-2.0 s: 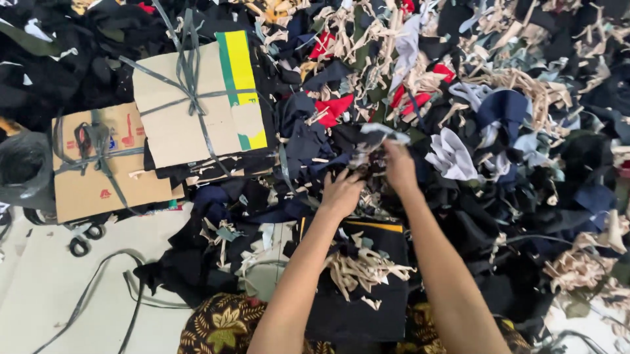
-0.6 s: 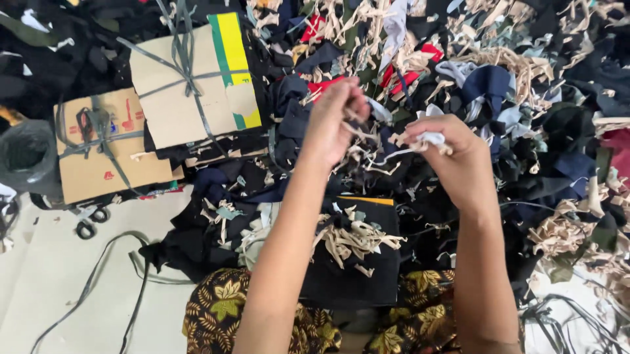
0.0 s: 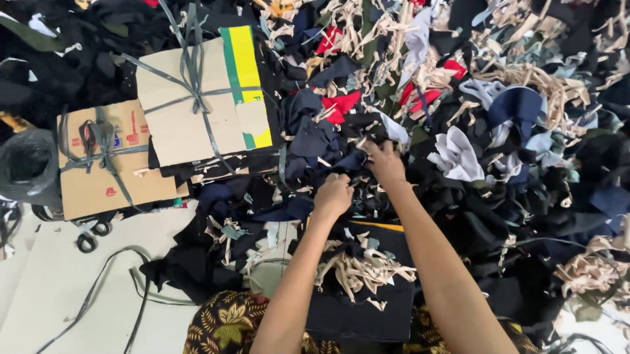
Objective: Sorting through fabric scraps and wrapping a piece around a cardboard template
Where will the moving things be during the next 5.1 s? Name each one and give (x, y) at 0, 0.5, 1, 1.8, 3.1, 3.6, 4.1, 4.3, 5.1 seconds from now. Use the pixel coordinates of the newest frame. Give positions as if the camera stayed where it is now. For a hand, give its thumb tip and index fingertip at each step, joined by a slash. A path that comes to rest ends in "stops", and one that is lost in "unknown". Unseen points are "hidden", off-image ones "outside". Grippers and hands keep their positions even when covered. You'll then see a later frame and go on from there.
bunch of black and beige fabric scraps: (374, 148) (408, 113) (491, 186) (351, 301) (365, 288) (364, 298) (364, 283) (369, 288) (369, 288)
left hand: (351, 189)/(348, 182) (405, 157)/(364, 118) (393, 181)/(387, 153) (300, 312)/(306, 283) (332, 294)/(331, 286) (329, 274)/(318, 261) (336, 268)/(328, 260) (351, 275)/(347, 249) (369, 285)/(374, 262)
right hand: (368, 165)/(368, 143) (403, 103)/(401, 99) (565, 237)/(575, 227) (384, 318)/(390, 280) (365, 221)/(366, 218) (362, 249)/(353, 242) (363, 249)/(364, 232) (407, 272)/(407, 254) (372, 335)/(377, 331)

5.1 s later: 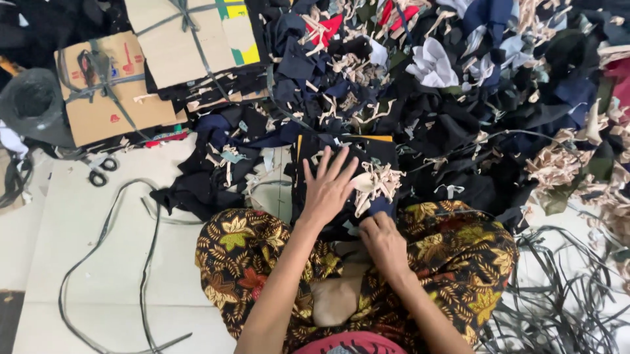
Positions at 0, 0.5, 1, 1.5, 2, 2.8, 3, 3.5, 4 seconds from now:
bunch of black and beige fabric scraps: (354, 184) (351, 174) (344, 174) stops
bunch of beige fabric strips: hidden hidden hidden hidden (381, 41) (380, 184) (375, 191) (375, 192) (374, 184)
left hand: (354, 182)/(357, 160) (362, 222)/(368, 184) (347, 122)/(348, 120) (340, 123)/(345, 124) (351, 93)/(348, 90) (382, 208)/(370, 177) (361, 208)/(355, 194) (364, 212)/(357, 201) (353, 215)/(345, 203)
right hand: (361, 232)/(365, 227) (372, 169)/(374, 161) (373, 90)/(368, 87) (356, 120)/(353, 92) (388, 39)/(393, 15) (383, 179)/(390, 164) (384, 194)/(388, 172) (384, 208)/(386, 193) (387, 154)/(382, 145)

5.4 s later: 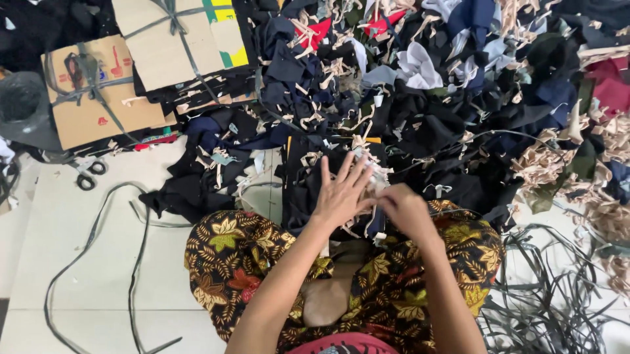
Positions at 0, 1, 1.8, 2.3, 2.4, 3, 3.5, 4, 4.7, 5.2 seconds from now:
bunch of beige fabric strips: (372, 177) (367, 180) (358, 191) (358, 191) (358, 191) (358, 191) (345, 200) (350, 198) (357, 191) (355, 191)
left hand: (380, 201)/(371, 170) (371, 198)/(369, 166) (367, 191)/(359, 164) (323, 263)/(318, 246) (333, 267)/(321, 240) (330, 228)/(332, 225) (327, 191)/(322, 185) (313, 163)/(303, 148) (354, 186)/(328, 151) (352, 188)/(328, 151)
right hand: (379, 203)/(379, 199) (362, 136)/(367, 132) (344, 142)/(338, 136) (376, 235)/(380, 230) (378, 234)/(380, 229) (384, 234)/(390, 231) (352, 180)/(350, 169) (367, 177)/(367, 169) (345, 240)/(370, 194) (349, 205)/(352, 186)

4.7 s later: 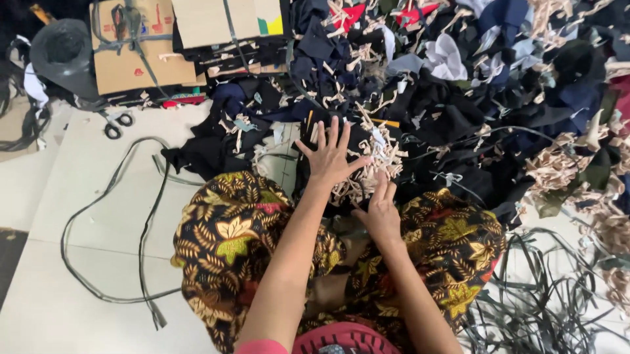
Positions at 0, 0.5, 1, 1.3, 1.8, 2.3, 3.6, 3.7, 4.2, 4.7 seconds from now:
bunch of beige fabric strips: (370, 167) (367, 166) (372, 159) (381, 144) (366, 146) (372, 118) stops
wide black fabric strip: hidden hidden hidden hidden hidden hidden (329, 112) (327, 104) (360, 116) (416, 133)
left hand: (369, 159)/(347, 124) (365, 163)/(347, 126) (364, 158)/(347, 123) (372, 161)/(370, 131) (368, 175)/(365, 146) (317, 133)/(317, 128) (321, 96)/(326, 85) (316, 100)/(313, 72) (290, 109)/(304, 106) (322, 136)/(317, 117)
right hand: (352, 213)/(383, 171) (360, 181)/(366, 162) (356, 200)/(367, 202) (360, 177)/(362, 164) (367, 167)/(371, 157) (326, 130)/(323, 125) (328, 129)/(327, 113) (338, 117)/(338, 104) (421, 115)/(430, 96) (419, 130)/(420, 94)

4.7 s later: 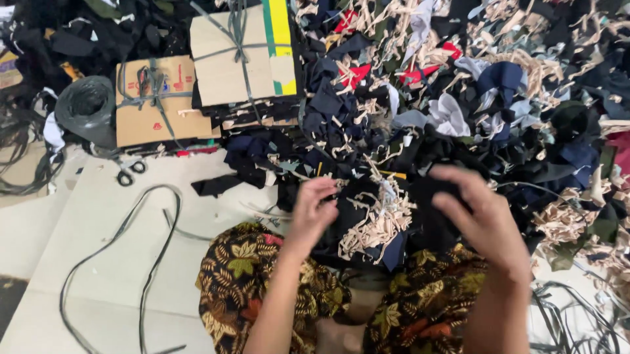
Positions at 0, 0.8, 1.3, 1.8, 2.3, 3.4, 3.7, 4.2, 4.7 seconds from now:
wide black fabric strip: (433, 206) (352, 209) (362, 188) (361, 185) (371, 189) (365, 191) (364, 191) (358, 184) (363, 190)
left hand: (339, 203)/(333, 180) (344, 197)/(331, 191) (324, 175)/(313, 174) (324, 172)/(316, 172) (361, 181)/(355, 178) (393, 215)/(386, 183) (396, 216)/(388, 186) (392, 210)/(385, 185) (377, 208)/(374, 184)
right hand: (436, 204)/(436, 170) (383, 254)/(383, 237) (399, 187)/(408, 182) (400, 182)/(400, 174) (385, 189)/(382, 176) (399, 177)/(399, 174) (391, 180)/(393, 177) (392, 174)/(393, 159) (379, 198)/(386, 178)

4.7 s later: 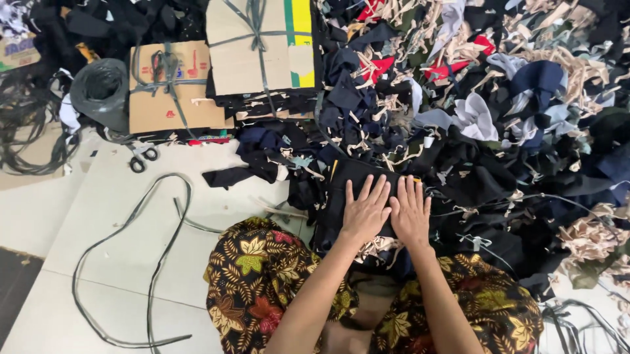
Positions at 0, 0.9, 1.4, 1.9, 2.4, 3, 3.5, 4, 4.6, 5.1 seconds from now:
black fabric strip: (231, 176) (273, 148) (306, 126) (406, 258) (394, 256) (387, 227) (364, 239) (364, 240) (367, 244) (360, 241)
left hand: (390, 209)/(388, 184) (291, 158)/(287, 156) (306, 140)/(283, 116) (405, 245)/(407, 220) (400, 247)/(395, 230) (321, 217)/(326, 209) (302, 227)/(300, 221) (305, 236)/(307, 224) (315, 237)/(317, 221) (322, 232)/(323, 232)
right hand: (392, 199)/(401, 178) (397, 199)/(396, 181) (410, 204)/(403, 192) (429, 246)/(408, 232) (390, 252)/(398, 227) (451, 236)/(446, 224) (418, 272)/(402, 264) (417, 254)/(410, 242) (416, 252)/(411, 242) (389, 247)/(387, 236)

